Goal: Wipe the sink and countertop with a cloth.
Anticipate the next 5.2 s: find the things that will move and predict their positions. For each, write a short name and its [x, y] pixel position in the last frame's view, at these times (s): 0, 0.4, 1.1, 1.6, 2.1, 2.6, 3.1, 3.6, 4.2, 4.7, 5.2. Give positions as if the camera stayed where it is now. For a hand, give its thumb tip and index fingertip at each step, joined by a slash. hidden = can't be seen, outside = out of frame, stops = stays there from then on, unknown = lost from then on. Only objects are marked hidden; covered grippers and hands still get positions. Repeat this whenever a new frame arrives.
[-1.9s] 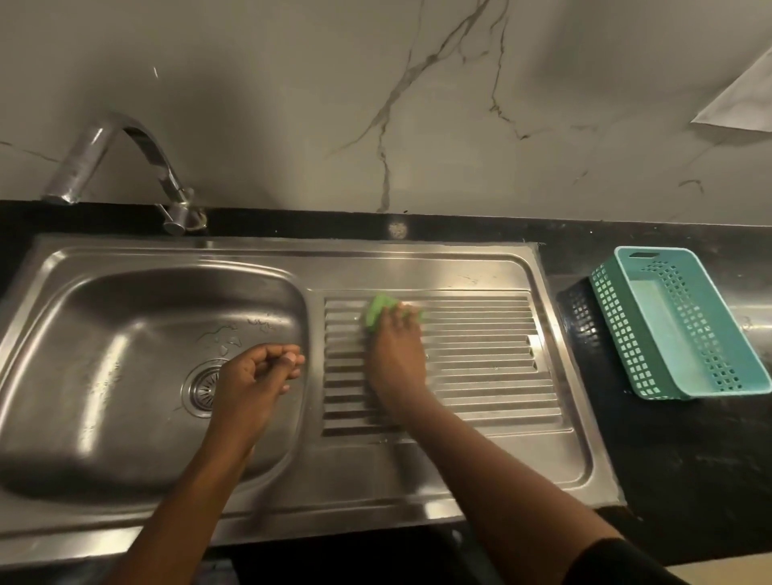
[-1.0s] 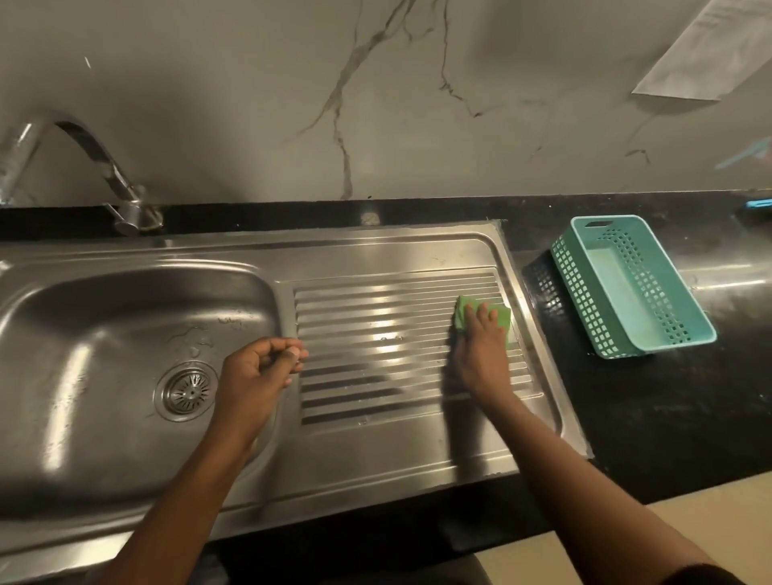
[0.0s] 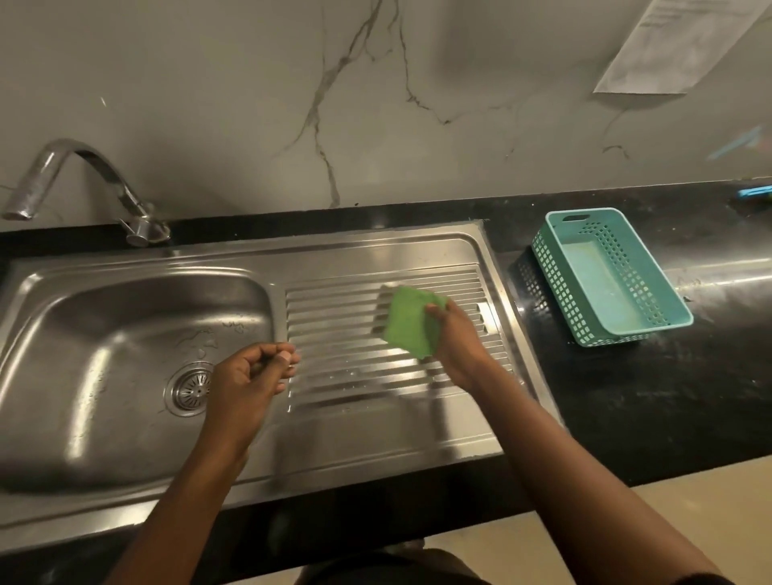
green cleaning cloth: [414, 321] [476, 325] [342, 340] [380, 339] [450, 347] [292, 381] [476, 344] [408, 380] [268, 424] [475, 377] [407, 369]
left hand: [282, 354]/[291, 349] [297, 376]/[307, 368] [248, 374]/[259, 368] [270, 370]/[281, 363] [279, 371]/[290, 362] [265, 360]/[275, 353] [275, 368]/[286, 362] [264, 374]/[275, 368] [258, 369]/[269, 364] [268, 372]/[279, 365] [258, 370]/[270, 365]
right hand: [428, 310]/[419, 300] [454, 348]/[460, 312] [325, 371]/[333, 334] [397, 330]/[382, 327] [431, 376]/[446, 342] [278, 410]/[280, 382] [485, 343]/[475, 336] [386, 418]/[403, 370] [294, 406]/[280, 405] [492, 377]/[508, 345] [399, 400]/[417, 357]

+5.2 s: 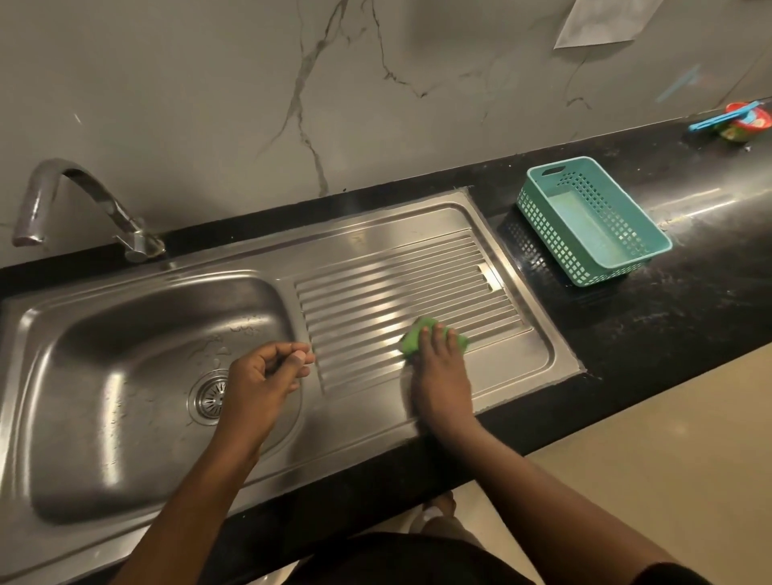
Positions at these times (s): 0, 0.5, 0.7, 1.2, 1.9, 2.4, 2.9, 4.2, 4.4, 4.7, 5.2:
green cleaning cloth: [428, 334] [352, 359] [458, 283] [357, 326] [449, 271] [311, 320] [447, 233] [266, 269] [280, 307] [299, 368] [320, 432]
left hand: [296, 354]/[306, 348] [299, 347]/[309, 341] [303, 348]/[312, 341] [281, 350]/[290, 342] [259, 356]/[268, 349] [273, 339]/[281, 333] [265, 344]/[274, 338] [200, 388]/[207, 380] [196, 392]/[204, 384] [208, 388]/[217, 380] [254, 388]/[264, 381]
right hand: [426, 363]/[435, 321] [366, 357]/[354, 331] [468, 295]/[464, 271] [349, 354]/[348, 317] [454, 281]/[459, 265] [310, 343]/[307, 325] [463, 254]/[455, 234] [282, 291]/[254, 273] [294, 323]/[266, 310] [300, 391]/[280, 369] [348, 433]/[319, 418]

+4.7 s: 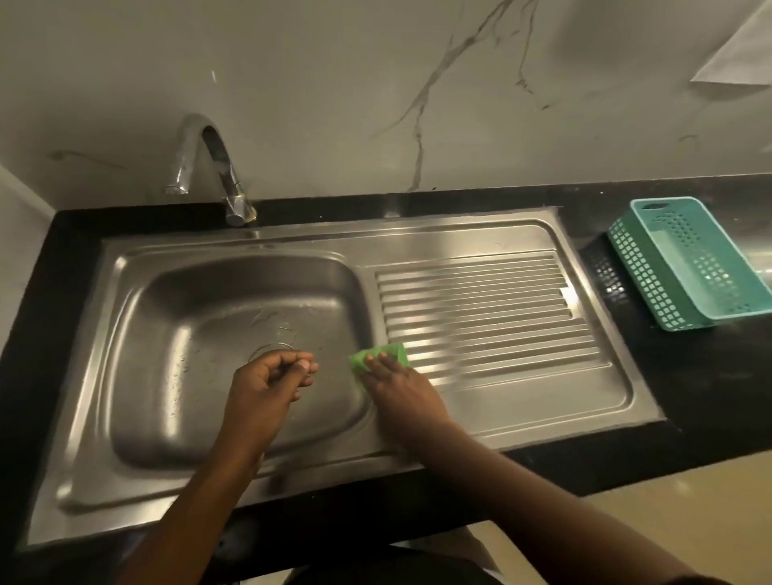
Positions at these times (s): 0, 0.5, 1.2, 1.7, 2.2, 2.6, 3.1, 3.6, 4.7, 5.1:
green cleaning cloth: [378, 359] [405, 430] [526, 368] [367, 410] [530, 338] [366, 369] [398, 380] [315, 452] [52, 432] [87, 290]
left hand: [302, 365]/[312, 359] [351, 374]/[359, 368] [378, 416]/[386, 409] [346, 414]/[356, 406] [300, 433]/[309, 424] [290, 422]/[301, 413] [257, 423]/[269, 413] [150, 457]/[158, 446] [13, 463]/[13, 448] [18, 452]/[23, 439]
right hand: [378, 383]/[357, 357] [433, 436]/[404, 416] [524, 402]/[524, 377] [383, 431]/[371, 418] [540, 358]/[532, 355] [373, 403]/[367, 387] [417, 395]/[414, 385] [327, 466]/[318, 458] [84, 434]/[65, 430] [116, 292]/[89, 289]

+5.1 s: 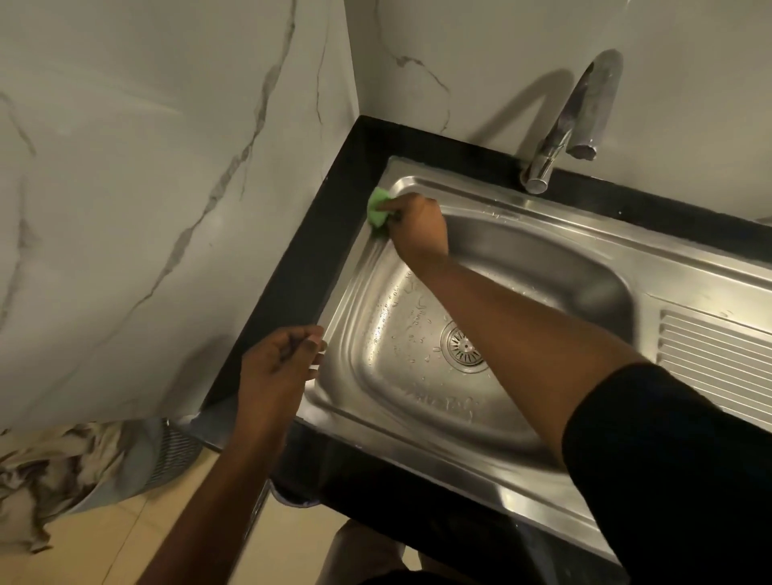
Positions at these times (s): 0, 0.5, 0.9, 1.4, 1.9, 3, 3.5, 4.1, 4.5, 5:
green cleaning cloth: [379, 207] [330, 365] [392, 418] [671, 244] [485, 198] [501, 209] [491, 213] [357, 345] [440, 423] [385, 393]
left hand: [312, 340]/[319, 332] [328, 324]/[335, 313] [369, 310]/[378, 300] [408, 307]/[412, 298] [371, 304]/[382, 296] [346, 319]/[357, 312] [340, 325]/[350, 318] [329, 331]/[341, 323] [349, 334]/[362, 326] [356, 344]/[370, 336]
right hand: [399, 220]/[379, 207] [349, 369]/[338, 355] [423, 434]/[403, 426] [666, 267]/[677, 249] [474, 234]/[476, 200] [516, 243]/[503, 212] [496, 239]/[500, 208] [369, 366]/[359, 354] [451, 422]/[431, 415] [400, 395]/[387, 384]

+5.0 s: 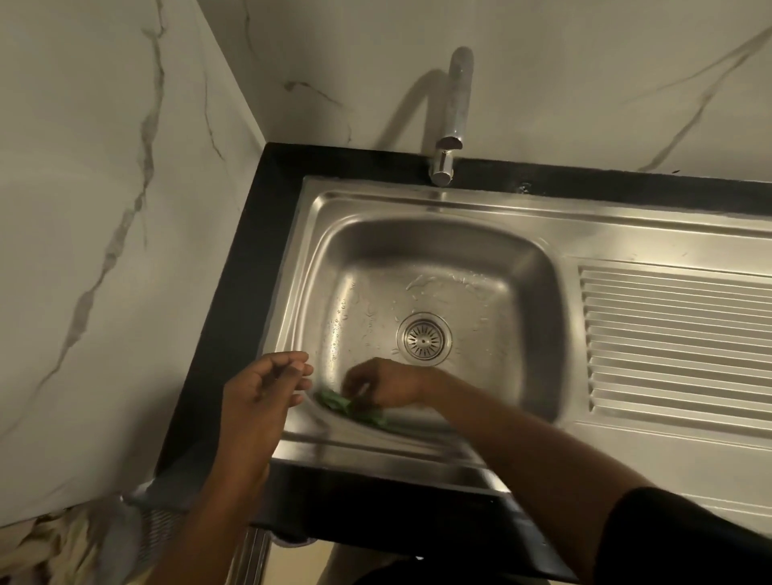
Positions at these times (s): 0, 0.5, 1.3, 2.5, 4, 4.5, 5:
green cleaning cloth: [347, 406] [340, 277] [381, 416] hidden [512, 269] [398, 224] [408, 241]
left hand: [298, 367]/[308, 356] [292, 350]/[301, 341] [305, 343]/[315, 333] [352, 356]/[362, 348] [340, 341]/[351, 332] [329, 339]/[343, 331] [332, 339]/[344, 330]
right hand: [363, 405]/[348, 397] [345, 287]/[346, 276] [395, 410]/[390, 413] [523, 410]/[526, 395] [501, 286]/[512, 277] [384, 248]/[388, 232] [411, 263]/[410, 247]

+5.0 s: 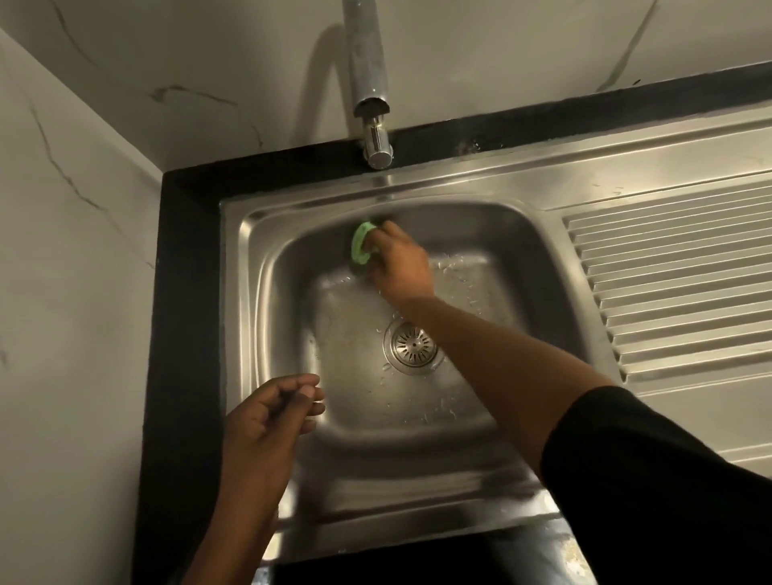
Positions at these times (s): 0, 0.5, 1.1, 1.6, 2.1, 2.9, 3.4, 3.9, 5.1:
green cleaning cloth: [363, 242] [454, 238] [309, 295] [327, 402] [322, 368] [314, 314] [365, 290] [410, 275] [415, 386]
left hand: [304, 391]/[314, 377] [305, 386]/[314, 373] [296, 389]/[305, 377] [294, 408]/[303, 393] [298, 406]/[308, 393] [271, 425]/[277, 415] [291, 415]/[298, 401] [302, 410]/[307, 396] [304, 407]/[306, 395]
right hand: [374, 265]/[368, 248] [449, 254]/[458, 241] [312, 305]/[308, 293] [333, 435]/[325, 417] [457, 423]/[454, 408] [331, 310]/[301, 311] [388, 288]/[358, 283] [399, 302]/[392, 272] [432, 382]/[434, 384]

